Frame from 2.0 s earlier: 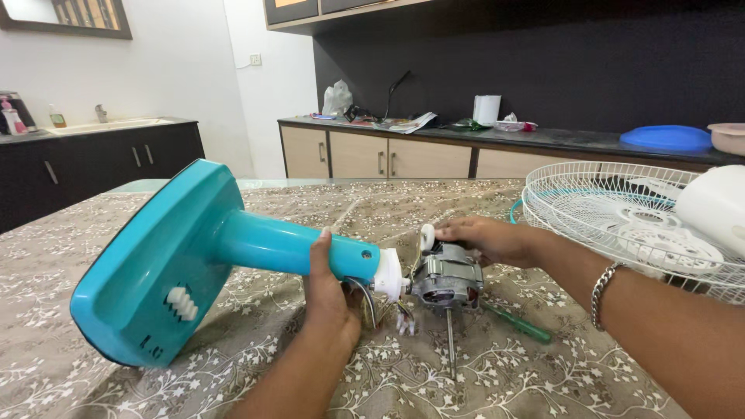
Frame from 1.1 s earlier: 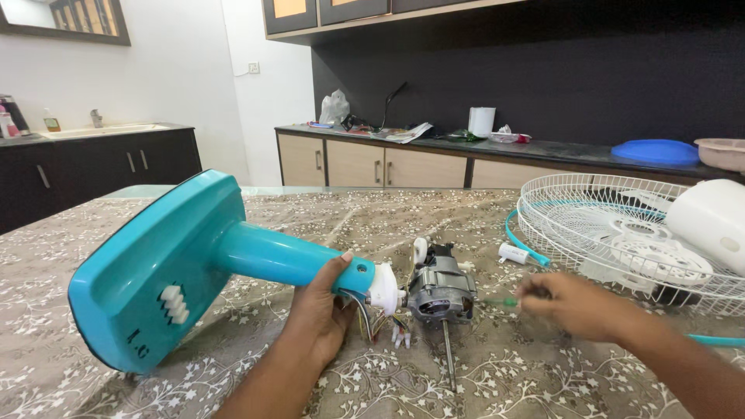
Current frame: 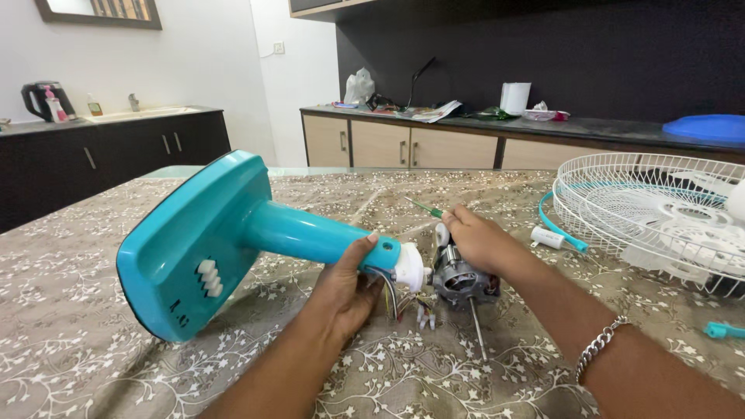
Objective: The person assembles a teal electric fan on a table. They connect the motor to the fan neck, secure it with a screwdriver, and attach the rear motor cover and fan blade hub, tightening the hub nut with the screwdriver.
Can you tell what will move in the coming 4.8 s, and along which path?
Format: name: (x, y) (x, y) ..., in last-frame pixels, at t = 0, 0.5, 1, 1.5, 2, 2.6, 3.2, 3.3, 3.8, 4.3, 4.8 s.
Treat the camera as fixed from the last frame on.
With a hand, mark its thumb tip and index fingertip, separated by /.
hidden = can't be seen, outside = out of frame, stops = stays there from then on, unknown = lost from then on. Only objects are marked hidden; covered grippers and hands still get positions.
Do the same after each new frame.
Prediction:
green screwdriver: (436, 213) (432, 189) (417, 202) (411, 209) (413, 209) (409, 209) stops
right hand: (446, 215)/(450, 223) (439, 200)/(441, 197) (426, 190)/(417, 192) (416, 201)/(409, 201) (418, 202)/(408, 202) (413, 206)/(400, 171) (402, 209)/(392, 183) (409, 206)/(398, 179) (396, 213)/(389, 179) (401, 209)/(394, 176) (412, 203)/(399, 176)

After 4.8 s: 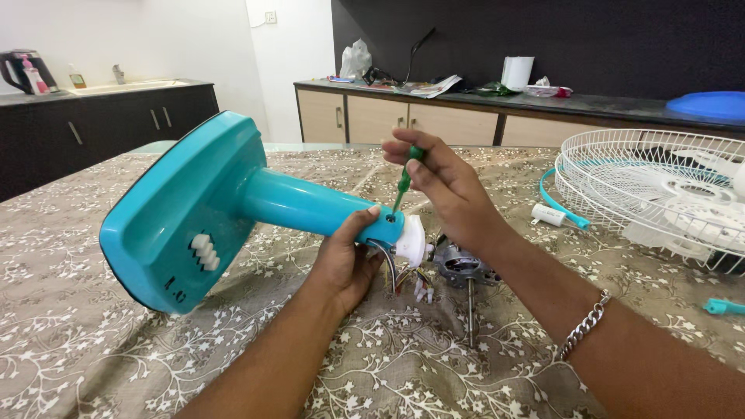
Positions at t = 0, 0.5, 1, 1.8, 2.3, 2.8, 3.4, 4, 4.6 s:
right hand: (412, 174)/(399, 145) (407, 173)/(403, 124) (399, 177)/(393, 139) (399, 178)/(394, 141) (408, 180)/(401, 135) (405, 180)/(397, 146) (403, 184)/(392, 144) (406, 183)/(397, 143) (396, 192)/(394, 162)

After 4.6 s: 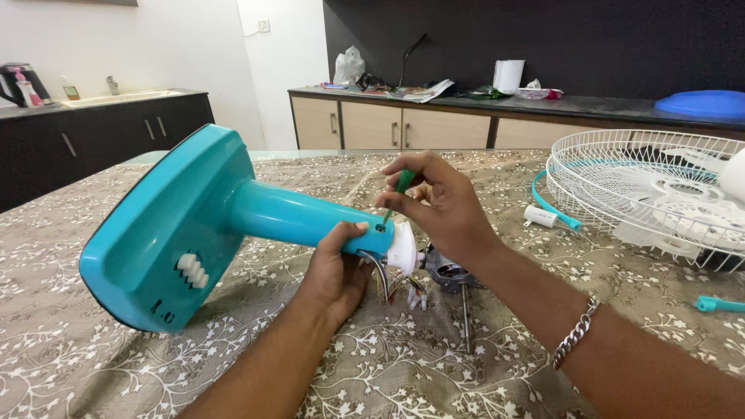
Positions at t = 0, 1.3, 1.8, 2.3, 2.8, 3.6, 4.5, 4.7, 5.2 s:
right hand: (387, 199)/(384, 170) (398, 197)/(387, 167) (387, 197)/(378, 152) (388, 201)/(392, 168) (399, 199)/(387, 140) (391, 187)/(378, 145) (381, 190)/(378, 158) stops

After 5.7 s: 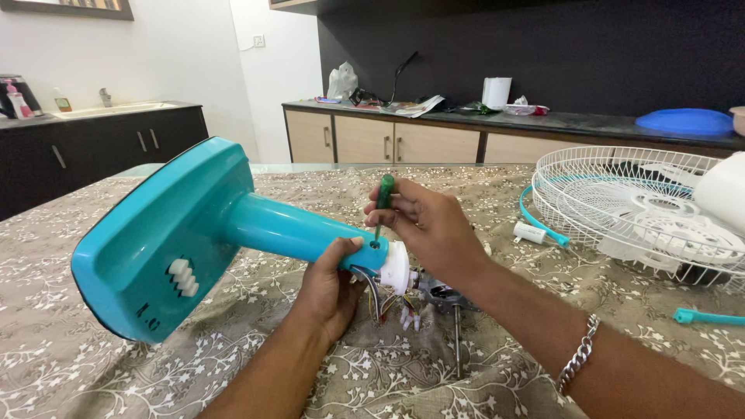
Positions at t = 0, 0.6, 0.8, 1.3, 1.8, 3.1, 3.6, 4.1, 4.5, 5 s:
teal fan stand with base: (215, 228) (212, 231) (212, 231) (211, 232) (210, 231) (227, 228) stops
green screwdriver: (382, 207) (389, 206) (388, 209) (381, 215) (383, 210) (582, 308) stops
white plastic motor cover: (723, 191) (723, 191) (723, 191) (723, 191) (723, 191) (723, 191) (744, 150) outside (518, 184) (514, 200)
left hand: (354, 243)/(357, 240) (355, 244)/(354, 238) (355, 243)/(354, 238) (354, 244)/(353, 240) (352, 243)/(347, 237) (326, 222)/(344, 239) (327, 227)/(332, 243) (354, 207)/(318, 198) (433, 218)/(409, 182) (441, 253)/(428, 215)
right hand: (385, 216)/(373, 200) (386, 211)/(392, 163) (391, 207)/(382, 157) (378, 219)/(377, 190) (374, 212)/(385, 183) (678, 194)/(720, 182) unknown

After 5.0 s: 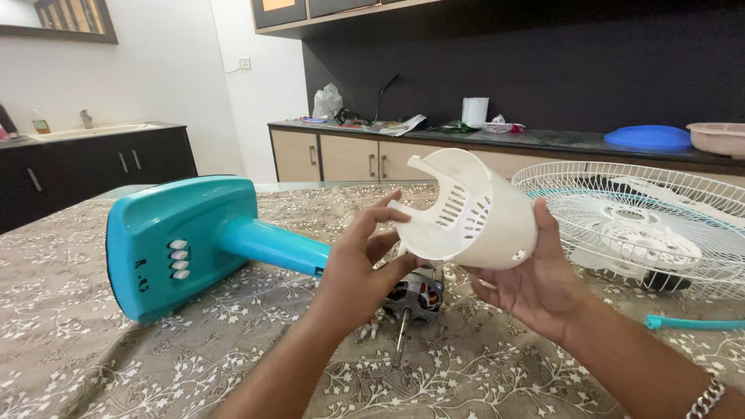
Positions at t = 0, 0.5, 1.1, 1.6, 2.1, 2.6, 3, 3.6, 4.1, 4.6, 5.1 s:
grey metal fan motor: (414, 291) (414, 291) (414, 291) (414, 291) (414, 291) (417, 286) (417, 271) (415, 265) (420, 289) (411, 293) (406, 296)
white plastic motor cover: (468, 212) (461, 206) (500, 208) (473, 206) (516, 247) (527, 251) (508, 240) (460, 247) (440, 254) (437, 258) (427, 256)
left hand: (419, 262)/(405, 227) (416, 191)/(408, 192) (471, 215)/(400, 194) (462, 266)/(436, 159) (491, 286)/(434, 203) (447, 316)/(394, 245) (441, 312)/(386, 221) (442, 305)/(375, 198) (447, 325)/(382, 203) (312, 242)/(291, 256) (327, 242)/(349, 257)
right hand: (544, 197)/(468, 217) (479, 271)/(536, 184) (547, 220)/(522, 208) (562, 202)/(516, 204) (556, 202)/(525, 218) (549, 223)/(557, 219) (537, 218)/(553, 216) (504, 224)/(474, 223) (474, 229)/(474, 227) (473, 231)/(476, 230) (464, 226)/(472, 225)

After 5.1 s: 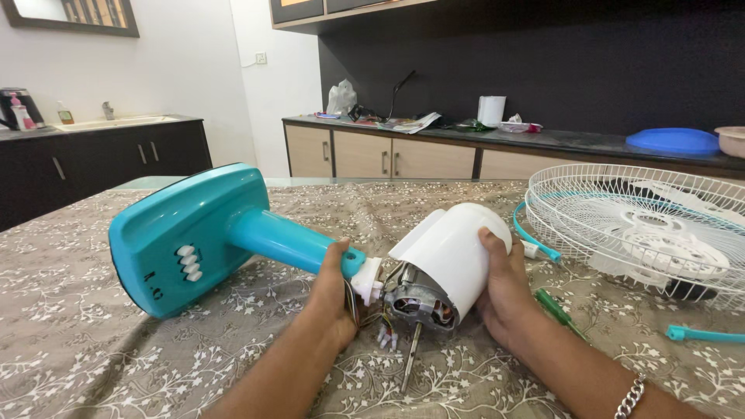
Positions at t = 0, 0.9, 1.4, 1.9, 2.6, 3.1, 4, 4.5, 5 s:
teal fan stand with base: (225, 234) (212, 197) (230, 228) (236, 217) (201, 242) (246, 210) (258, 211) (248, 201) (258, 194)
grey metal fan motor: (421, 298) (413, 307) (415, 313) (419, 324) (413, 295) hidden hidden (363, 312) (359, 311)
white plastic motor cover: (454, 258) (439, 268) (428, 280) (421, 290) (410, 271) (419, 299) (410, 304) (412, 293) (415, 294)
left hand: (343, 240)/(364, 256) (340, 228)/(349, 240) (341, 234)/(368, 253) (340, 232)/(365, 251) (317, 234)/(339, 252) (332, 228)/(375, 250) (328, 229)/(358, 254) (323, 224)/(345, 246) (327, 220)/(345, 242)
right hand: (484, 230)/(491, 230) (465, 239)/(479, 230) (453, 246)/(462, 231) (469, 238)/(456, 253) (461, 296)/(448, 251) (479, 241)/(462, 251) (470, 258)/(444, 225) (465, 328)/(436, 225) (465, 335)/(434, 239)

